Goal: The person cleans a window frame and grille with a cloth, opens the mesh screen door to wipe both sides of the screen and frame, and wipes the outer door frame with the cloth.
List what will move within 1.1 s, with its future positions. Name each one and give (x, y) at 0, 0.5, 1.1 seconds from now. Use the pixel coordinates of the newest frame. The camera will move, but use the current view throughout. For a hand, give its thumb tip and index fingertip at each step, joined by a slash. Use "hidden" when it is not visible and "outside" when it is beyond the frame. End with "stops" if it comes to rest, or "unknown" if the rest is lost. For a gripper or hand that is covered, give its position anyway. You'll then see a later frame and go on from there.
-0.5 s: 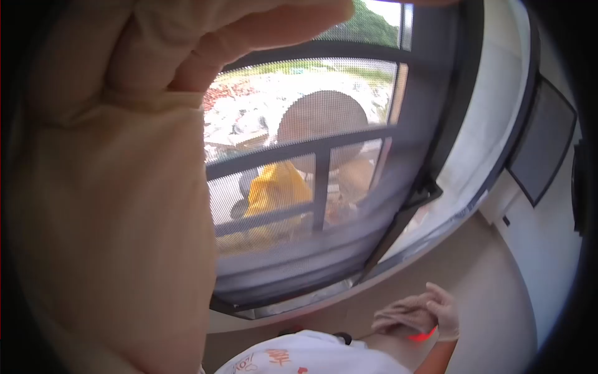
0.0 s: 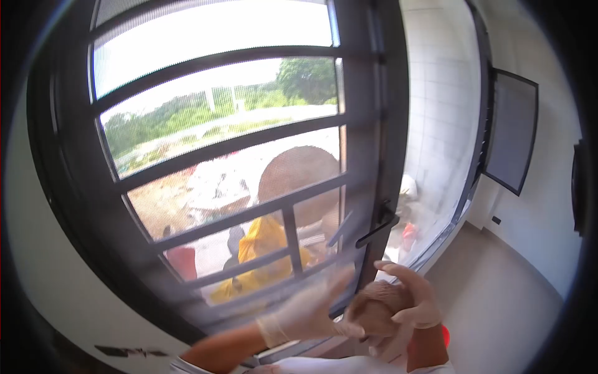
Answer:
brown cleaning cloth: (380, 310) (334, 247) (325, 54)
left hand: (358, 328)/(358, 283) (293, 287)/(280, 245) (161, 305)/(133, 294)
right hand: (393, 323)/(387, 271) (353, 234)/(369, 185) outside

